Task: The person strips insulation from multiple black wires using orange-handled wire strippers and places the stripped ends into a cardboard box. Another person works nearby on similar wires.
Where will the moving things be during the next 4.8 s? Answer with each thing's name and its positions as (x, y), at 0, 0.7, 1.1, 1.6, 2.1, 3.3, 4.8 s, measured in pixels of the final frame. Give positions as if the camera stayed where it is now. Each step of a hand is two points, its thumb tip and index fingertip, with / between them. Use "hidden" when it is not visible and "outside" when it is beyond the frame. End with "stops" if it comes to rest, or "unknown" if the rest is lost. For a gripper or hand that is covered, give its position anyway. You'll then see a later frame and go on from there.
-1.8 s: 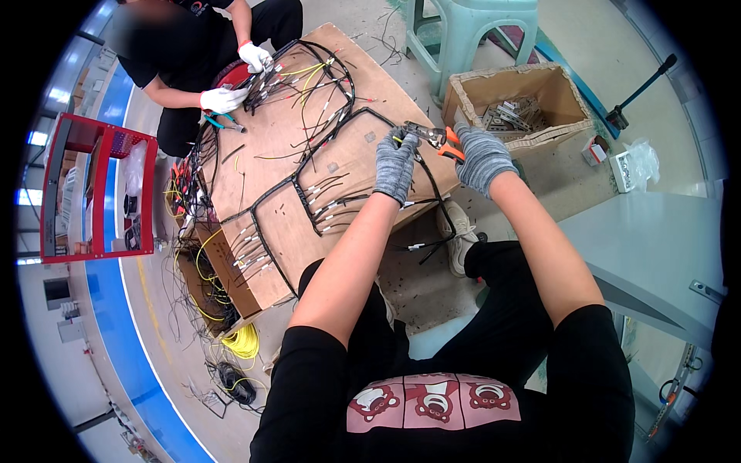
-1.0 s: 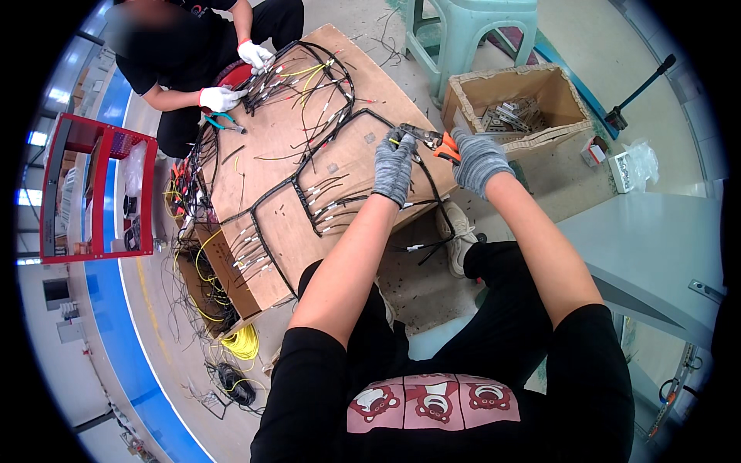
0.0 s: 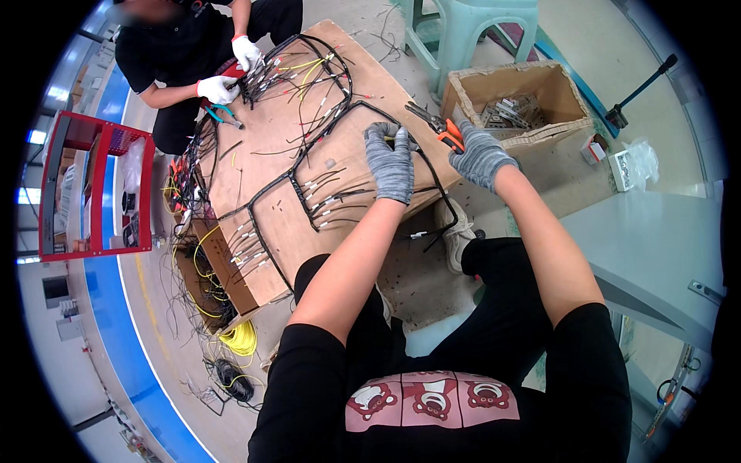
orange-handled wire strippers: (440, 127) (439, 130) (437, 131) (439, 132) (441, 134) (455, 120) (441, 133)
left hand: (404, 129)/(396, 131) (409, 126)/(408, 122) (411, 127)/(411, 122) (411, 127)/(413, 122) (410, 128)/(414, 125) (398, 129)/(393, 124) (412, 129)/(412, 121)

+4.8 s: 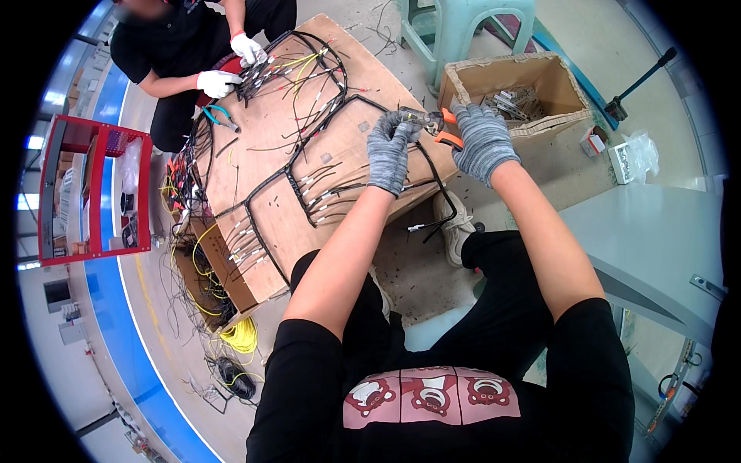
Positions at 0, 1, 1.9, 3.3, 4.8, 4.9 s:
orange-handled wire strippers: (438, 125) (439, 128) (442, 131) (517, 116) (440, 152) (439, 150)
left hand: (408, 122)/(407, 114) (414, 122)/(417, 118) (414, 124)/(416, 119) (396, 193)/(390, 189) (400, 154)/(399, 152) (400, 152)/(400, 150)
right hand: (461, 142)/(461, 110) (462, 144)/(462, 117) (464, 148)/(461, 128) (497, 137)/(496, 123) (457, 173)/(459, 143) (456, 174)/(459, 143)

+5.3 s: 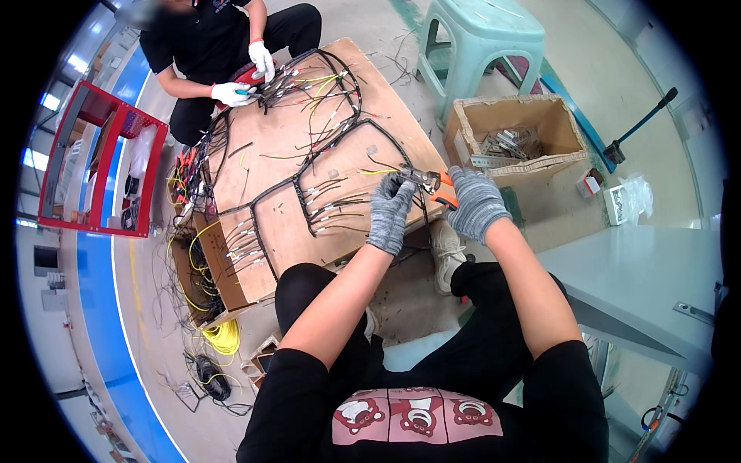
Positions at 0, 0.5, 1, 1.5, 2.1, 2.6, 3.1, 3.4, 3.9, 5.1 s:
orange-handled wire strippers: (435, 184) (443, 186) (443, 187) (445, 188) (462, 169) (450, 179) (453, 178) (453, 186) (445, 189) (445, 194)
right hand: (453, 205)/(455, 174) (463, 203)/(464, 174) (461, 204)/(463, 176) (461, 203)/(464, 184) (456, 192)/(450, 186) (457, 203)/(462, 171) (467, 201)/(471, 179) (469, 206)/(469, 182) (458, 204)/(467, 182) (456, 213)/(457, 188)

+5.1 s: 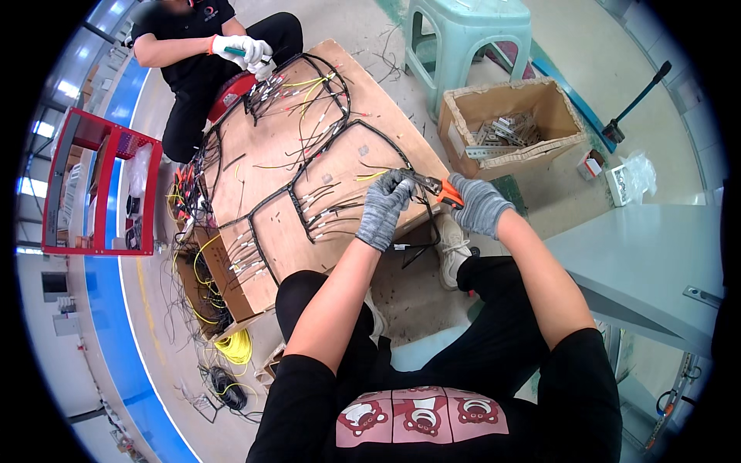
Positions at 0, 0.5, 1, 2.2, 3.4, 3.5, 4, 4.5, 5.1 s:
orange-handled wire strippers: (441, 190) (452, 176) (413, 150) (435, 180) (434, 183) (435, 183) (438, 185) (460, 158) (463, 158)
left hand: (407, 181)/(411, 182) (404, 180)/(408, 172) (416, 180)/(419, 178) (406, 181)/(411, 181) (404, 183)/(412, 179) (406, 184)/(413, 178) (406, 183)/(412, 184) (403, 180)/(408, 177) (406, 259)/(407, 247)
right hand: (454, 209)/(454, 182) (446, 195)/(449, 179) (416, 172)/(425, 144) (458, 194)/(452, 165) (454, 199)/(451, 167) (454, 199)/(452, 167) (457, 198)/(455, 175) (451, 179)/(447, 174) (454, 182)/(454, 171)

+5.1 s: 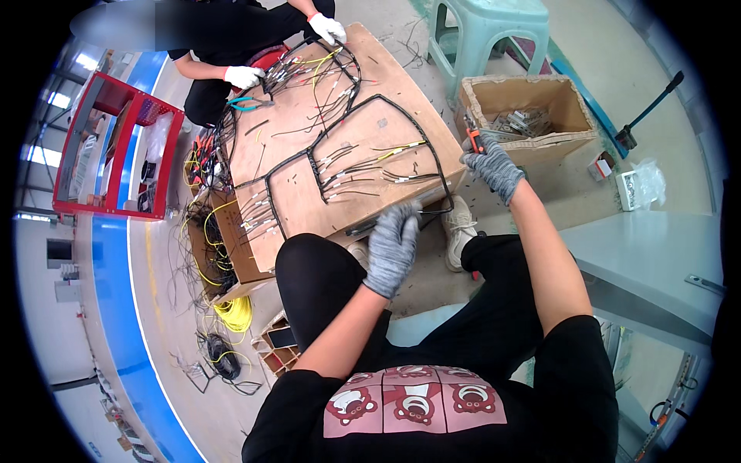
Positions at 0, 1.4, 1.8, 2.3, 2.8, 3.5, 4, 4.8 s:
orange-handled wire strippers: (474, 134) (477, 191) (470, 190) (463, 168) (447, 153) (450, 179) (452, 188) (451, 191)
black wiring harness: (326, 131) (305, 145) (304, 146) (298, 151) (307, 139) (316, 133) stops
left hand: (413, 222)/(415, 211) (416, 186)/(412, 184) (411, 182)/(408, 182) (423, 183)/(420, 182) (423, 184)/(424, 183) (416, 179)/(418, 177) (424, 186)/(425, 182) (425, 184)/(425, 181)
right hand: (464, 156)/(465, 146) (461, 213)/(466, 200) (455, 211)/(461, 197) (448, 187)/(454, 174) (436, 172)/(438, 152) (466, 198)/(468, 173) (470, 207)/(473, 182) (466, 211)/(471, 193)

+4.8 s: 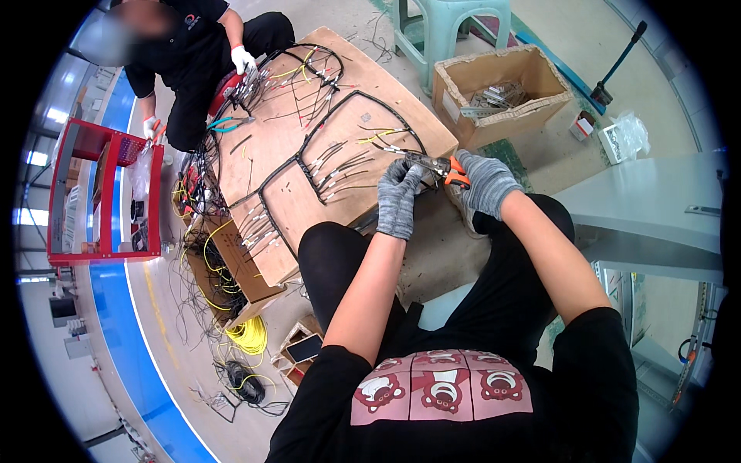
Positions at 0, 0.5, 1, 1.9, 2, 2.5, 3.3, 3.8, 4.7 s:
orange-handled wire strippers: (447, 169) (457, 149) (447, 166) stops
left hand: (421, 166)/(421, 164) (408, 162)/(413, 155) (400, 160)/(403, 163) (407, 165)/(407, 163) (407, 165)/(407, 163) (409, 165)/(413, 160) (410, 165)/(408, 165) (408, 163)/(407, 162) (412, 170)/(414, 166)
right hand: (465, 186)/(466, 168) (454, 174)/(453, 166) (464, 181)/(466, 163) (457, 187)/(457, 166) (457, 187)/(456, 166) (456, 182)/(457, 164) (461, 187)/(458, 164) stops

